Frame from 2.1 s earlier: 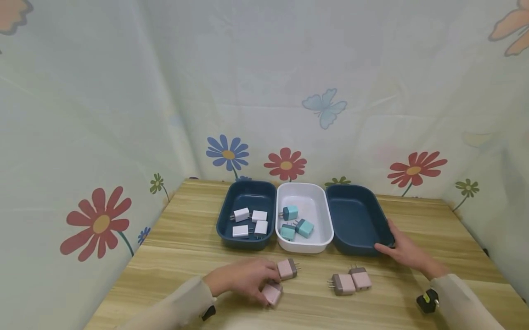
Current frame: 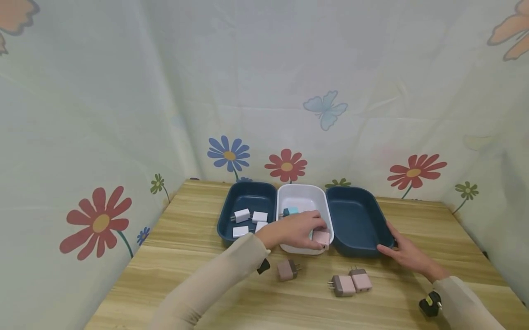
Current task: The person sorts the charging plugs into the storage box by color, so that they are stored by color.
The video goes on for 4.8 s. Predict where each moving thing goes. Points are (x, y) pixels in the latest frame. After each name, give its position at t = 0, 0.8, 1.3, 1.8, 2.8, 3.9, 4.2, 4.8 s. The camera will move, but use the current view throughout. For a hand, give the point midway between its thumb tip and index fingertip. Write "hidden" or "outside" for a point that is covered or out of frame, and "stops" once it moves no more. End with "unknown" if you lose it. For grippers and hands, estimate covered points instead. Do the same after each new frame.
pink charging plug: (321, 237) (338, 226) (344, 224) (343, 222) (351, 228) stops
left hand: (318, 237) (334, 224) (340, 223) (339, 220) (329, 210) (307, 238) (298, 248) (284, 267)

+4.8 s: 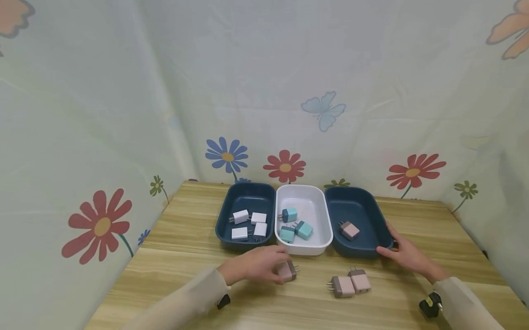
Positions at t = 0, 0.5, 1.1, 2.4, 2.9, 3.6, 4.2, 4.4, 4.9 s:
pink charging plug: (287, 270) (287, 271) (287, 273) (340, 244) (348, 241) (351, 235) (349, 236) (349, 237) (344, 238)
left hand: (282, 270) (282, 270) (286, 272) (336, 242) (344, 239) (347, 233) (345, 234) (344, 233) (339, 236)

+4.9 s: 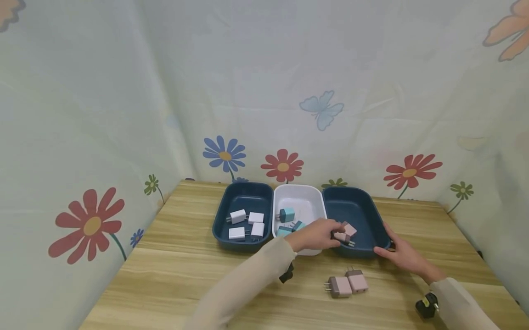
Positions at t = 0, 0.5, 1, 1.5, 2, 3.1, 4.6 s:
pink charging plug: (341, 287) (341, 287) (341, 287) (343, 286) (342, 286) (334, 276) (342, 229)
left hand: (336, 236) (338, 257) (337, 278) (340, 286) (339, 285) (330, 276) (336, 230)

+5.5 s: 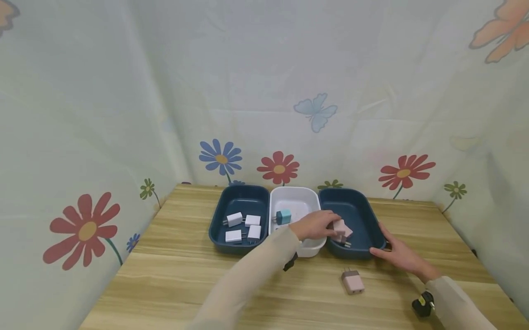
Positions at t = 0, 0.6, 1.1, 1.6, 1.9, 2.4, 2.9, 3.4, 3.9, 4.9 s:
pink charging plug: (338, 226) (336, 220) (335, 217) (334, 216) (329, 217) (332, 211) stops
left hand: (332, 226) (329, 219) (328, 217) (329, 215) (324, 209) (321, 214) (324, 233) (335, 255) (345, 277) (350, 280)

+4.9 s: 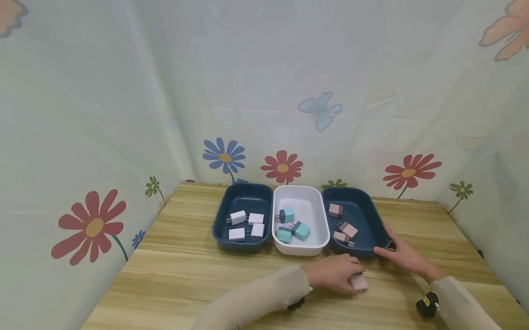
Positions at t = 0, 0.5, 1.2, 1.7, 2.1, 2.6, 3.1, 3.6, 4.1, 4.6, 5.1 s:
pink charging plug: (358, 281) (355, 282) (352, 283) (343, 281) (334, 270) (330, 256) (330, 245) (336, 234) (341, 229) (344, 228) hidden
left hand: (354, 280) (349, 281) (348, 283) (340, 280) (331, 269) (327, 254) (328, 242) (333, 233) (340, 229) (342, 226) unknown

